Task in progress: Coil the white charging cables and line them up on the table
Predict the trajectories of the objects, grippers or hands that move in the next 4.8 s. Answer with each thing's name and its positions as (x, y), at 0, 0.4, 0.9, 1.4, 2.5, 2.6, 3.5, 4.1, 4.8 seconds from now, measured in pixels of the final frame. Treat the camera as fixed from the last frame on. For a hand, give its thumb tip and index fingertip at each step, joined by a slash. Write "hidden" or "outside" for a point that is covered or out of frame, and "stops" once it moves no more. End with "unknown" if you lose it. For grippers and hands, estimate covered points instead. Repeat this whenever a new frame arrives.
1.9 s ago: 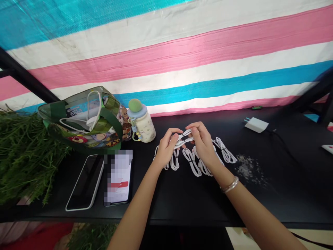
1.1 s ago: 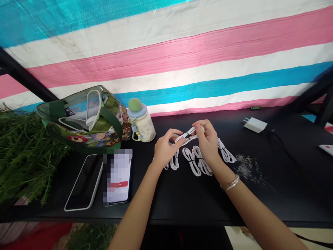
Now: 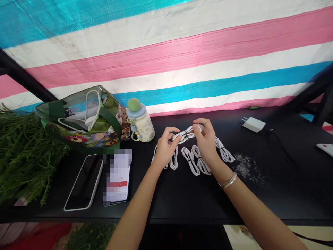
white charging cable: (185, 133) (185, 133) (188, 135) (176, 153) (175, 162) (175, 162) (171, 137) (171, 133) (173, 136)
white charging cable with black tie: (186, 138) (187, 138) (189, 140) (183, 160) (183, 164) stops
left hand: (180, 136)/(179, 133) (181, 134)/(177, 132) (182, 140)/(184, 135) (172, 138)/(176, 134) (169, 146)/(172, 149) (166, 145)/(171, 148) (163, 130)/(165, 129) (174, 138)/(167, 124) (172, 136)/(167, 125)
right hand: (191, 124)/(194, 124) (191, 123)/(194, 123) (194, 121)/(191, 127) (174, 141)/(178, 145) (184, 132)/(182, 141) (183, 133)/(181, 141) (174, 140)/(175, 139) (177, 137)/(176, 136) (181, 132)/(181, 134)

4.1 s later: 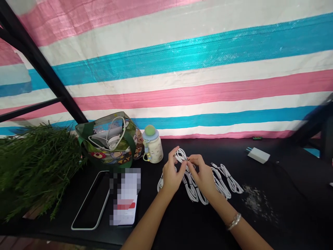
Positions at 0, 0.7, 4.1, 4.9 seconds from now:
white charging cable: (182, 157) (184, 160) (186, 165) (184, 161)
left hand: (183, 162)/(178, 148) (182, 160)/(177, 149) (185, 166)/(188, 155) (182, 158)/(181, 150)
right hand: (187, 161)/(186, 160) (191, 157)/(191, 158) (210, 171)/(204, 162) (186, 162)/(186, 159)

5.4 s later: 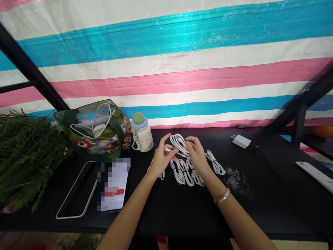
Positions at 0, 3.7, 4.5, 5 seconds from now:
white charging cable: (179, 144) (186, 142) (180, 142) (175, 143)
left hand: (178, 149)/(171, 134) (220, 231)/(217, 235) (175, 150)/(176, 146) (174, 151)/(175, 145)
right hand: (183, 140)/(186, 141) (191, 137)/(191, 140) (183, 143)/(185, 141) (177, 149)/(176, 144)

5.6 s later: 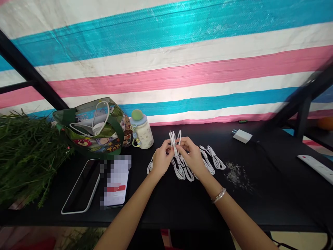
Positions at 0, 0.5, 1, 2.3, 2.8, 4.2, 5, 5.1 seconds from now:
left hand: (172, 148)/(175, 144) (170, 146)/(174, 143) (169, 144)/(172, 140) (172, 141)/(173, 142) (175, 145)/(176, 143) (176, 144)/(176, 143) (172, 142)/(175, 140) (171, 142)/(174, 140)
right hand: (176, 146)/(175, 143) (184, 140)/(182, 139) (183, 140)/(181, 139) (176, 144)/(174, 145) (176, 145)/(177, 147) (175, 144)/(175, 141) (178, 140)/(179, 139) (177, 141)/(178, 139)

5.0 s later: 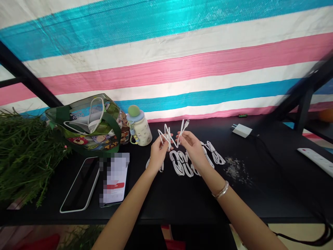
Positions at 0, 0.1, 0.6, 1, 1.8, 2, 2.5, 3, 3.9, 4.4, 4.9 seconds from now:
white charging cable: (171, 137) (171, 137) (170, 136) (172, 134) (179, 134) (179, 134) (179, 135) (178, 136) (177, 138) (179, 138) (182, 137)
right hand: (177, 136)/(177, 135) (175, 137)/(176, 135) (170, 144)/(171, 139) (170, 143)/(172, 137) (178, 136)/(178, 132) (181, 135)/(180, 131) (180, 137)/(176, 137) (177, 137)/(171, 137) (175, 138)/(170, 132) (175, 141)/(175, 133) (181, 136)/(180, 129)

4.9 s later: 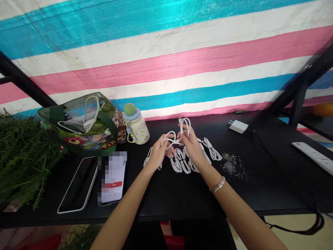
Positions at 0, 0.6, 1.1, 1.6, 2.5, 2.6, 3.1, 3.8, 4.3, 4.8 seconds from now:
white charging cable: (178, 135) (180, 134) (178, 131) (168, 134) (173, 136) (174, 134) (176, 137) (184, 133) (186, 134) (193, 132)
left hand: (170, 135)/(175, 137) (167, 139)/(168, 133) (164, 130)/(163, 127) (162, 130)/(160, 128) (170, 136)/(167, 133) (172, 137)/(167, 135) (167, 135)/(165, 134) (155, 132)/(156, 125) (158, 133)/(158, 128) (170, 144)/(175, 141)
right hand: (178, 133)/(177, 127) (183, 129)/(183, 126) (181, 129)/(180, 126) (169, 141)/(165, 136) (168, 139)/(170, 139) (169, 138)/(172, 139) (175, 133)/(174, 138) (187, 128)/(189, 129) (190, 128)/(192, 128) (192, 121)/(190, 127)

